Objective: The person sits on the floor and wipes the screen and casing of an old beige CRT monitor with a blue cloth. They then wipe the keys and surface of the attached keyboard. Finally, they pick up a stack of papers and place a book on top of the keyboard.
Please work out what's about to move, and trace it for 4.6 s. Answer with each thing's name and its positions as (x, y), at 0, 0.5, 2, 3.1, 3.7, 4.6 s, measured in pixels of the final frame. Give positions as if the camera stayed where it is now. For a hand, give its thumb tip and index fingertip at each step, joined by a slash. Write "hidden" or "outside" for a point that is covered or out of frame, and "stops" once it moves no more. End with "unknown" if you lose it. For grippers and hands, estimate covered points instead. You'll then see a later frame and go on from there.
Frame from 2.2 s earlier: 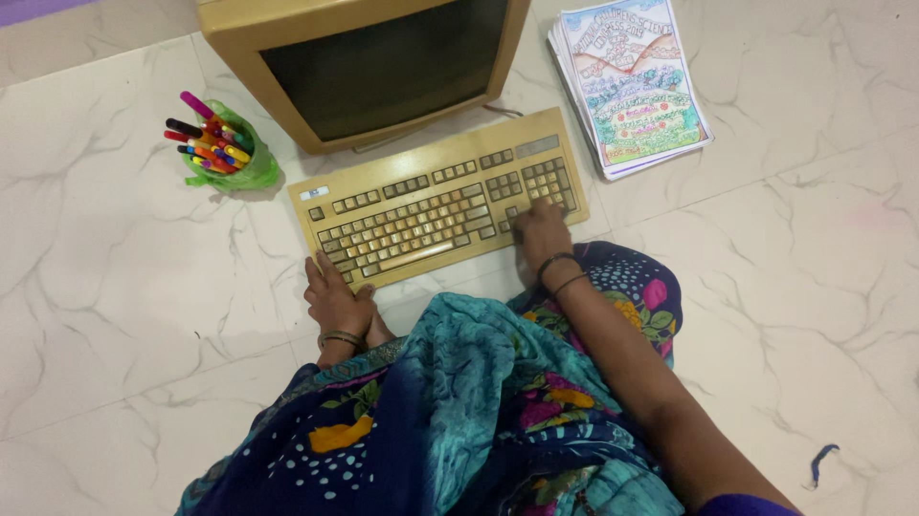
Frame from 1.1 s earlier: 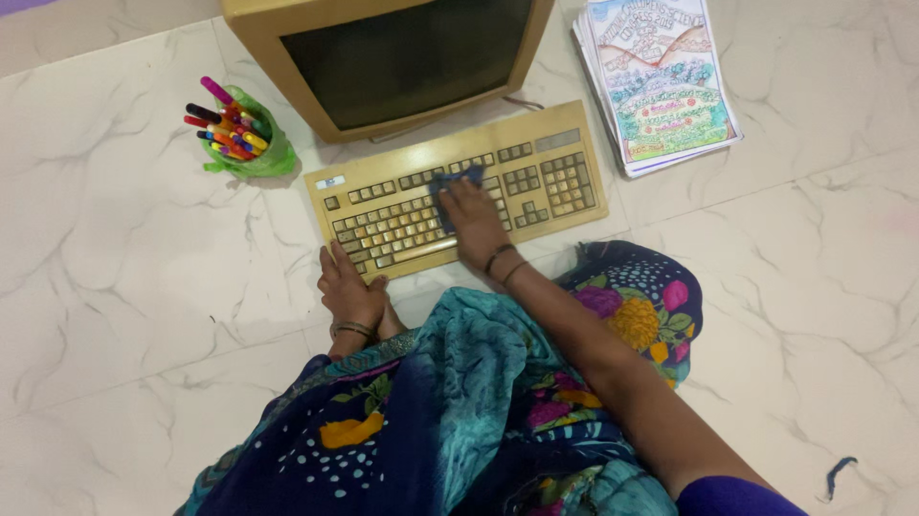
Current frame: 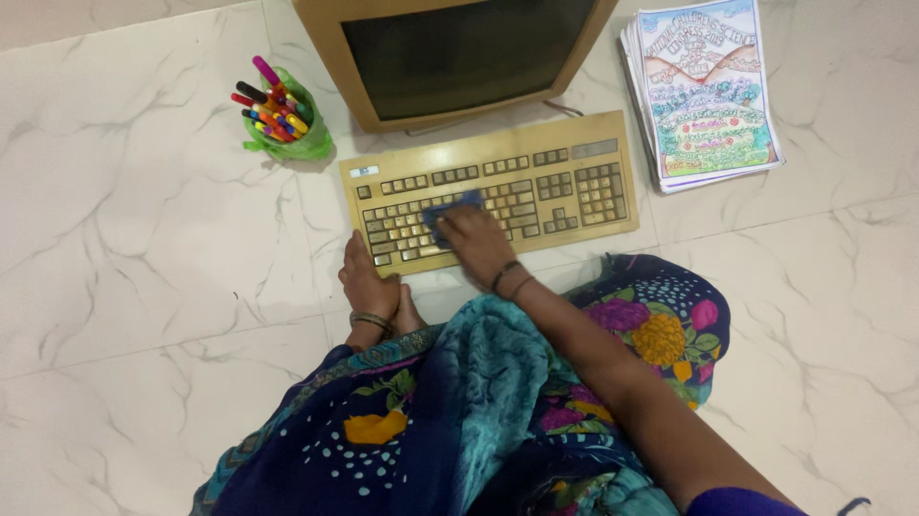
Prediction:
small blue cloth: (449, 212) (463, 220) (384, 254) (607, 226) (594, 214) (574, 196)
left hand: (396, 276)/(354, 231) (396, 273)/(347, 234) (352, 258)/(340, 246) (362, 266)/(354, 251) stops
right hand: (454, 238)/(442, 224) (477, 240)/(465, 227) (412, 282)/(395, 268) (627, 227)/(605, 220) (628, 223)/(634, 217) (567, 227)/(558, 212)

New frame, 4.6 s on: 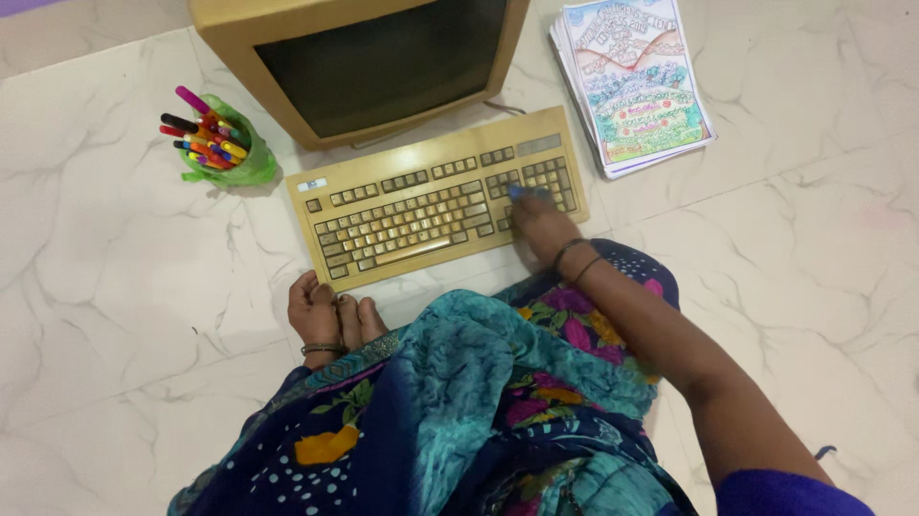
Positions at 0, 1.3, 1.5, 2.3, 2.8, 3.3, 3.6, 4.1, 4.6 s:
small blue cloth: (526, 196) (527, 186) (527, 185) hidden hidden (527, 193) (507, 177) (495, 195) (453, 205)
left hand: (324, 284)/(315, 271) (387, 339)/(349, 329) (373, 316)/(322, 306) (325, 320)/(312, 308) (328, 319)/(310, 311) (328, 271)/(321, 250) (337, 265)/(303, 244) (358, 284)/(308, 248) (358, 286)/(308, 251)
right hand: (522, 227)/(513, 213) (463, 318)/(457, 313) (520, 209)/(524, 197) (452, 350)/(457, 346) (436, 352)/(445, 344) (538, 195)/(531, 175) (499, 215)/(507, 186) (475, 249)/(483, 205) (441, 263)/(451, 215)

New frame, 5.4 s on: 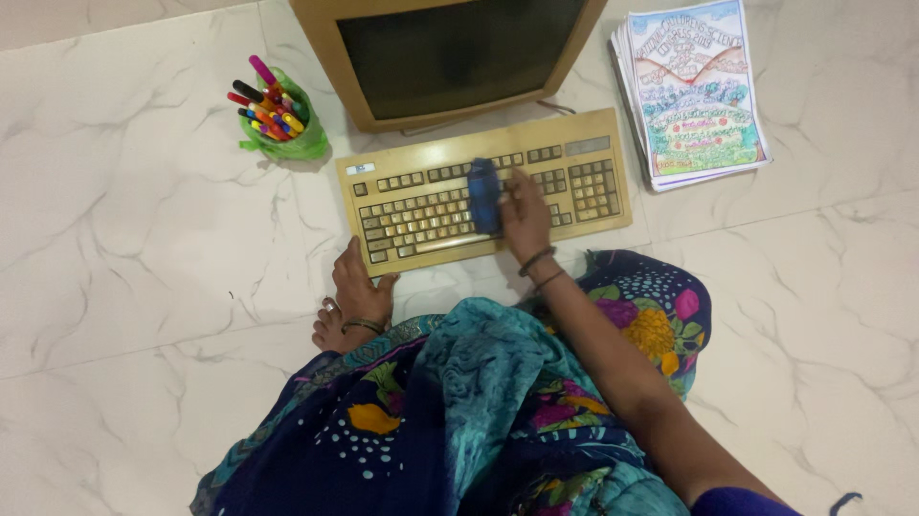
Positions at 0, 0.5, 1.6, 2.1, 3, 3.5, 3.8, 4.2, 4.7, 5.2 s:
small blue cloth: (484, 195) (490, 196) (392, 213) (368, 233) (510, 238) (606, 216) (610, 174) (611, 166) (579, 169) (580, 181)
right hand: (505, 202)/(509, 176) (505, 208)/(536, 177) (412, 233)/(402, 224) (382, 257)/(370, 243) (521, 248)/(511, 244) (604, 219)/(606, 210) (624, 191)/(624, 172) (618, 186)/(615, 161) (587, 194)/(580, 167) (596, 195)/(586, 175)

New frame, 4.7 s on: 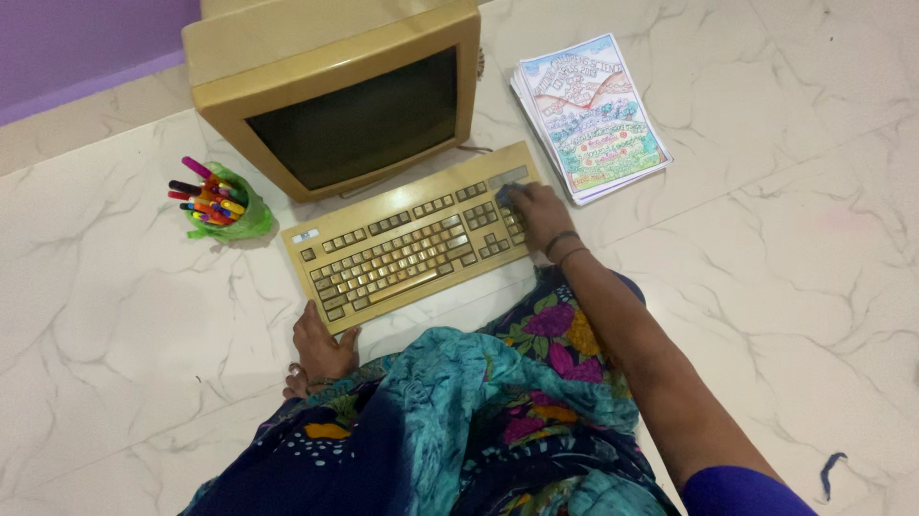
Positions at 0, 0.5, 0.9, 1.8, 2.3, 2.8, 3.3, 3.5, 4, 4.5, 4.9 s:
small blue cloth: (508, 196) (512, 207) (501, 222) (502, 199) (523, 242) (531, 189) (550, 229) (545, 224) (518, 209) (489, 193) (413, 224)
right hand: (521, 217)/(509, 195) (529, 217)/(516, 200) (516, 238)/(507, 219) (521, 215)/(506, 198) (533, 246)/(522, 238) (548, 200)/(542, 188) (551, 235)/(559, 228) (546, 216)/(554, 213) (503, 202)/(501, 197) (503, 205)/(494, 187) (424, 239)/(421, 221)

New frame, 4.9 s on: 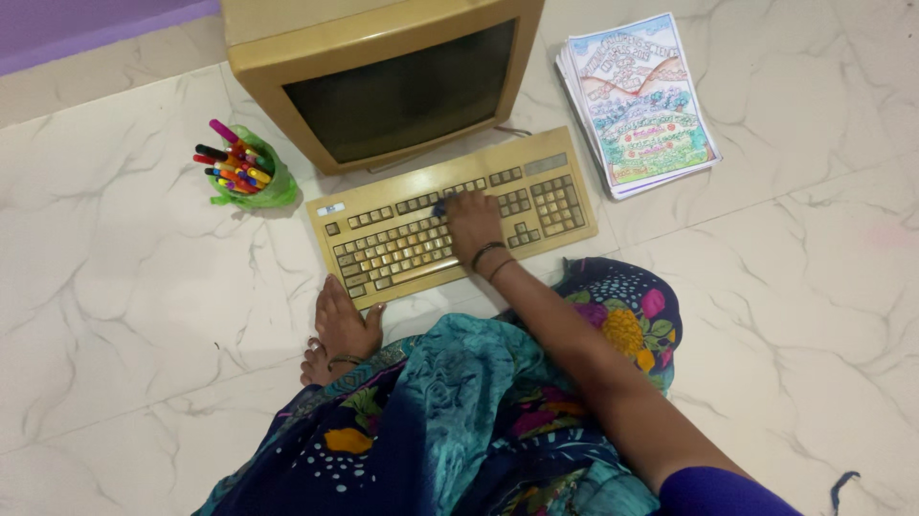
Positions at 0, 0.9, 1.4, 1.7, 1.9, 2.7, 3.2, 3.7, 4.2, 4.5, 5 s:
small blue cloth: (441, 208) (305, 259) (326, 201) (312, 229) (317, 227) (459, 176) (531, 155) (400, 187) (307, 213) (331, 206) (440, 170)
right hand: (452, 223)/(449, 205) (323, 275)/(320, 265) (353, 217)/(349, 207) (332, 246)/(322, 231) (333, 245)/(323, 233) (472, 198)/(467, 188) (534, 172)/(534, 155) (403, 208)/(400, 199) (308, 244)/(299, 211) (332, 222)/(333, 195) (437, 180)/(447, 160)

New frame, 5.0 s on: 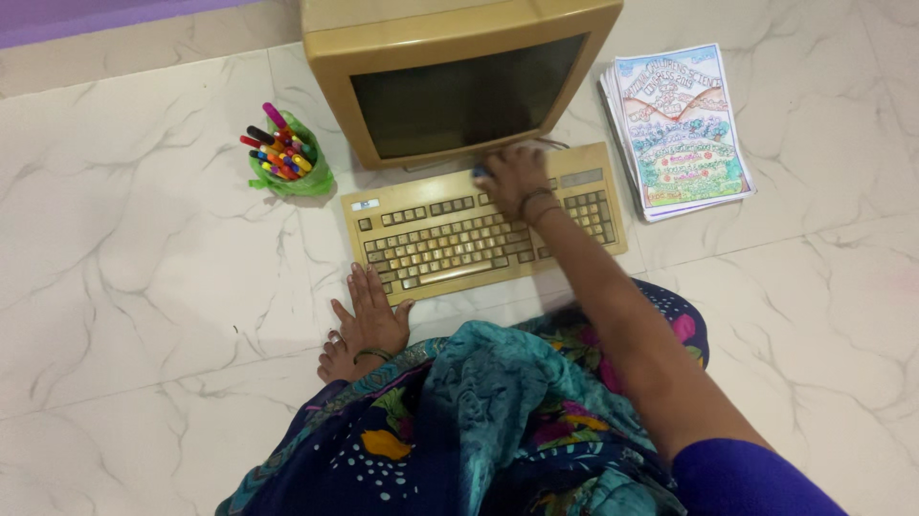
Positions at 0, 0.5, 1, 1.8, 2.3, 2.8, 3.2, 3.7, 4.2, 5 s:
small blue cloth: (482, 171) (580, 147) (607, 182) (601, 230) (623, 232) (547, 255) (497, 269) (440, 291) (402, 301) (507, 271)
left hand: (410, 301)/(370, 268) (409, 304)/(367, 271) (409, 302)/(366, 269) (410, 304)/(366, 270) (410, 305)/(368, 271) (409, 304)/(366, 270) (408, 304)/(366, 269) (396, 302)/(369, 270) (372, 296)/(358, 267) (368, 292)/(355, 265)
right hand: (479, 181)/(490, 161) (575, 159)/(590, 138) (599, 200)/(611, 183) (563, 246)/(600, 242) (600, 241)/(604, 240) (520, 268)/(528, 263) (470, 287)/(477, 288) (468, 311)/(464, 299) (419, 326)/(405, 311) (526, 294)/(507, 277)

